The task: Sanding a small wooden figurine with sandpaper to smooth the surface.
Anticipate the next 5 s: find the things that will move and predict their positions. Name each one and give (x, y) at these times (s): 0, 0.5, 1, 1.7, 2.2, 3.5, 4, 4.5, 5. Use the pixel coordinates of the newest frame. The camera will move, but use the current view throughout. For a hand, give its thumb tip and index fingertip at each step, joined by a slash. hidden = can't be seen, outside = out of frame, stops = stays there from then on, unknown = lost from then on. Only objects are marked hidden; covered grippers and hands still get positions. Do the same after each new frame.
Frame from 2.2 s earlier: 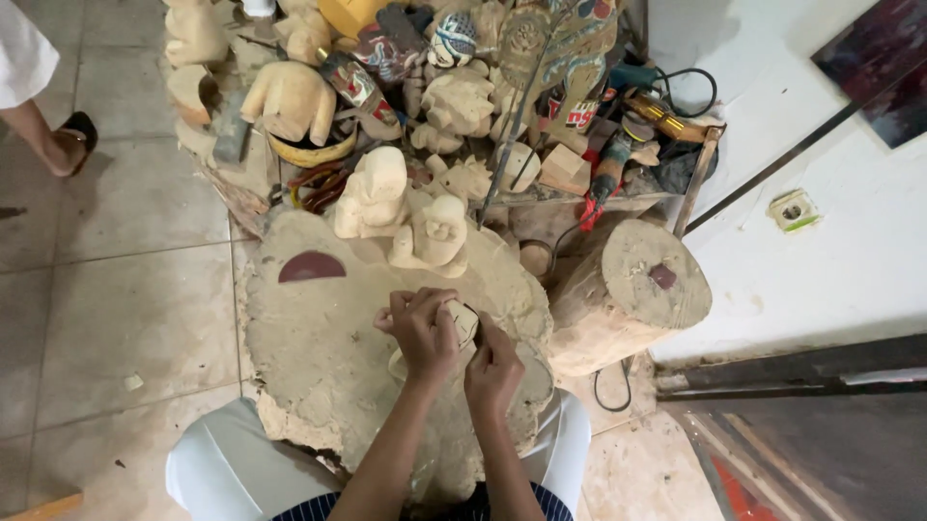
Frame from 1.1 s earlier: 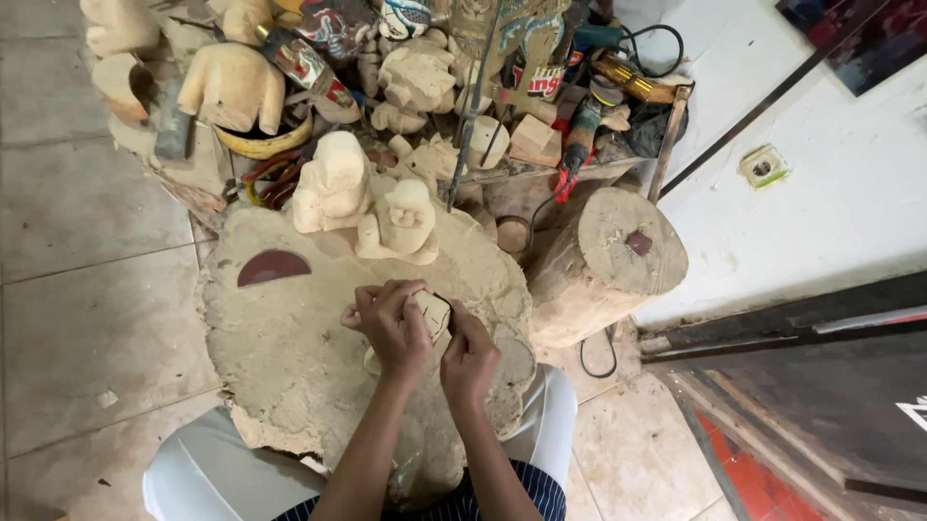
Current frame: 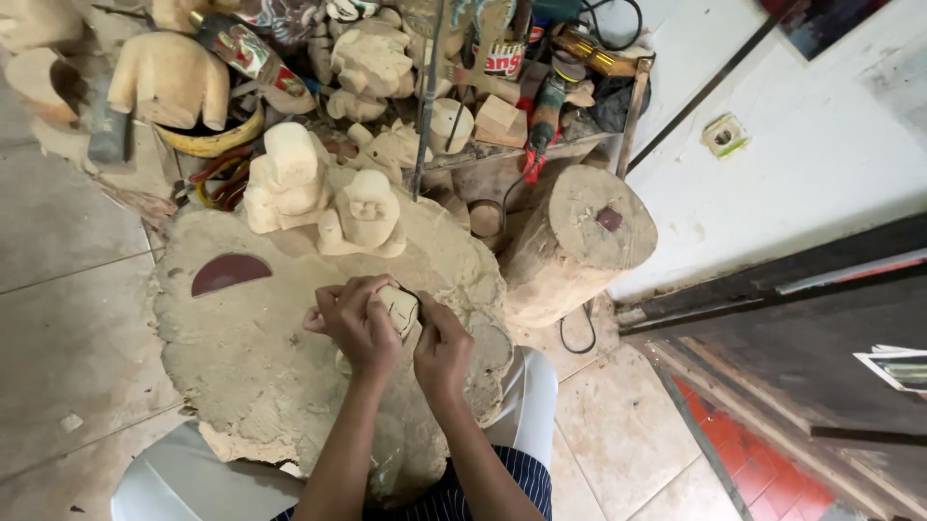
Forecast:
maroon sandpaper piece with white backing: (419, 304) (421, 306) (414, 298) (421, 336) (431, 312) (389, 294) (394, 305) (384, 315) (395, 305)
left hand: (379, 299)/(394, 285) (379, 297)/(394, 283) (380, 296)/(397, 284) (377, 291)/(400, 279) (377, 289)/(402, 284) (411, 313)/(382, 279) stops
right hand: (431, 314)/(423, 291) (430, 313)/(419, 291) (431, 314)/(422, 290) (434, 358)/(428, 336) (436, 327)/(434, 304) (404, 315)/(382, 304) (418, 320)/(388, 303) (399, 326)/(378, 310) (411, 316)/(387, 307)

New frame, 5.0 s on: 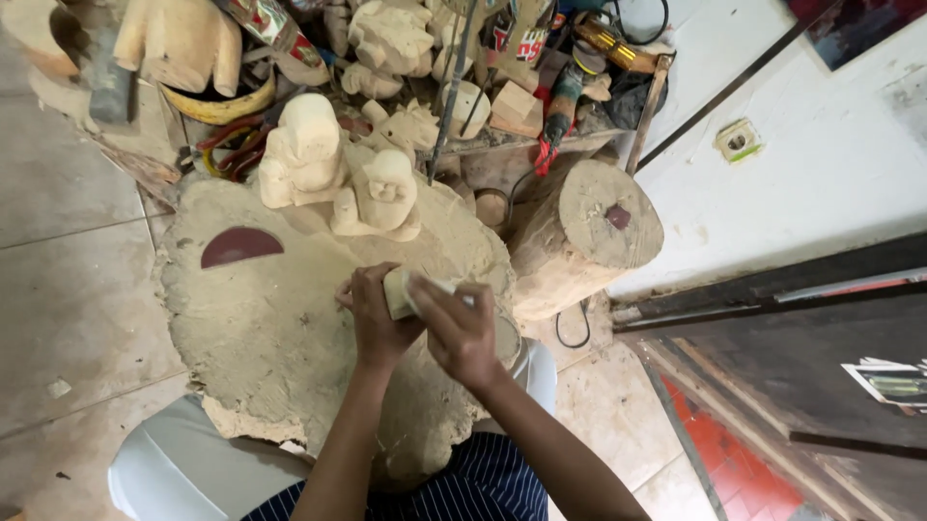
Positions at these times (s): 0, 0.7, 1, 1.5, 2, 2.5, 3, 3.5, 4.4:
maroon sandpaper piece with white backing: (414, 291) (425, 286) (425, 282) (424, 276) (419, 282) (474, 251) (426, 281) (415, 297) (464, 318)
right hand: (430, 303)/(407, 293) (444, 293)/(422, 284) (443, 289)/(421, 278) (438, 278)/(419, 268) (438, 293)/(418, 279) (475, 238)/(475, 230) (442, 293)/(419, 265) (428, 292)/(400, 273) (472, 311)/(443, 291)

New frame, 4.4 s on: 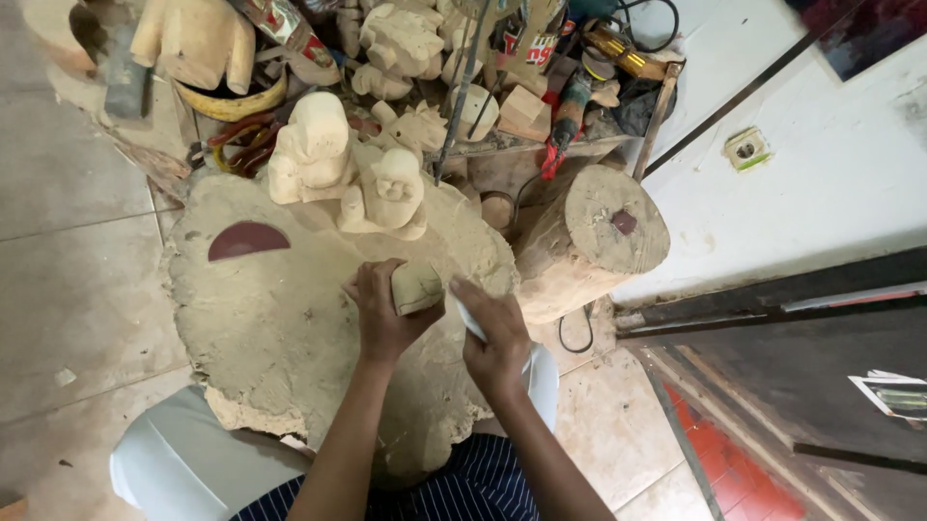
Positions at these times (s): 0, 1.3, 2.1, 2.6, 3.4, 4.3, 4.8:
maroon sandpaper piece with white backing: (469, 316) (421, 321) (427, 315) (424, 308) (436, 306) (426, 321) (420, 312)
left hand: (446, 296)/(402, 265) (428, 290)/(404, 269) (428, 302)/(406, 270) (430, 294)/(404, 268) (428, 300)/(405, 268) (426, 298)/(405, 268) (429, 293)/(402, 267)
right hand: (477, 309)/(449, 288) (451, 324)/(407, 299) (446, 310)/(418, 293) (442, 309)/(416, 291) (459, 303)/(426, 284) (445, 316)/(416, 302) (445, 315)/(412, 299)

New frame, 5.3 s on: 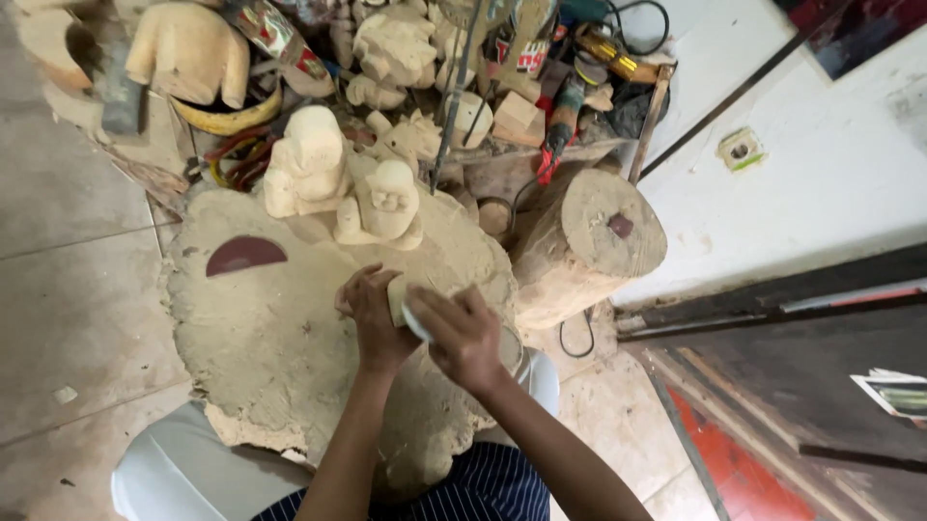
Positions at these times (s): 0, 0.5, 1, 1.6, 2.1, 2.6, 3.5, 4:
maroon sandpaper piece with white backing: (416, 320) (414, 320) (417, 329) (422, 329) (414, 324) (426, 304) (418, 331) (441, 280)
right hand: (434, 318)/(407, 302) (436, 319)/(408, 301) (436, 326)/(409, 313) (443, 325)/(414, 313) (439, 325)/(399, 306) (450, 307)/(418, 284) (438, 331)/(409, 316) (440, 277)/(419, 263)

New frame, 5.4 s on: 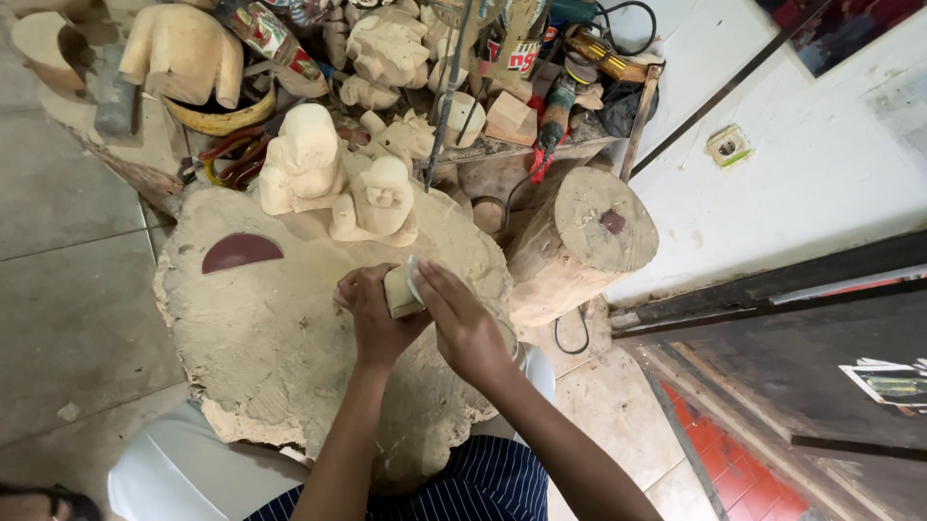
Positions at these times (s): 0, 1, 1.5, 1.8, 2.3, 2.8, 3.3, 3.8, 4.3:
small pale wooden figurine: (401, 291) (405, 289) (413, 297) (420, 305) (424, 297) stops
maroon sandpaper piece with white backing: (417, 282) (445, 315) (457, 302) (464, 304) (449, 301) (466, 298) stops
left hand: (433, 294)/(394, 272) (434, 291)/(390, 271) (435, 327)/(391, 281) (421, 290)/(413, 252) (414, 267)/(434, 271) (408, 266)/(436, 262) stops
right hand: (434, 297)/(408, 275) (458, 330)/(442, 303) (458, 302)/(453, 294) (449, 295)/(449, 295) (452, 312)/(443, 289) (470, 301)/(462, 278) (471, 305)/(463, 288) stops

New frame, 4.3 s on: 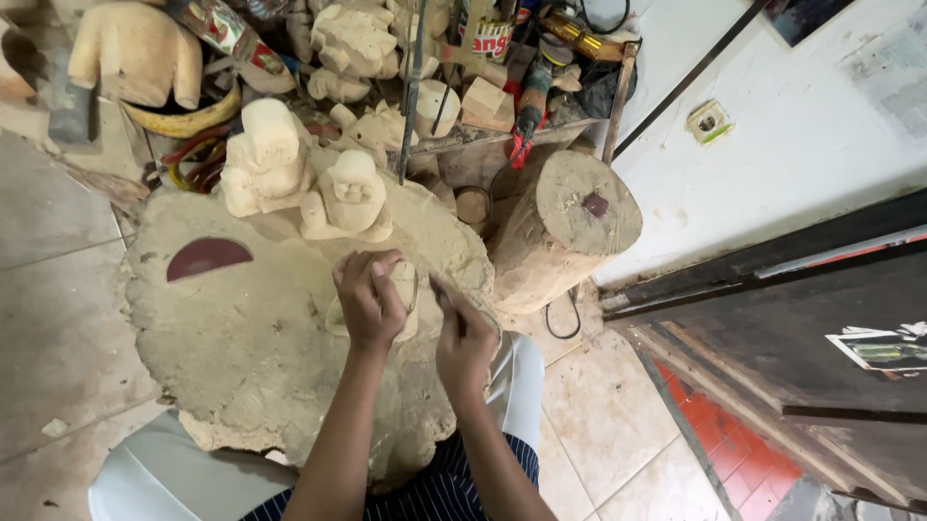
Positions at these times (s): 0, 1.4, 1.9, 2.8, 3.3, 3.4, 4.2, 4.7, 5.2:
maroon sandpaper piece with white backing: (442, 295) (430, 313) (447, 294) (416, 289) (418, 306) (417, 306) (421, 282) (415, 269) (414, 272)
right hand: (446, 301)/(438, 282) (431, 312)/(421, 293) (454, 286)/(465, 289) (430, 302)/(411, 272) (427, 322)/(419, 287) (424, 317)/(419, 283) (418, 290)/(419, 255) stops

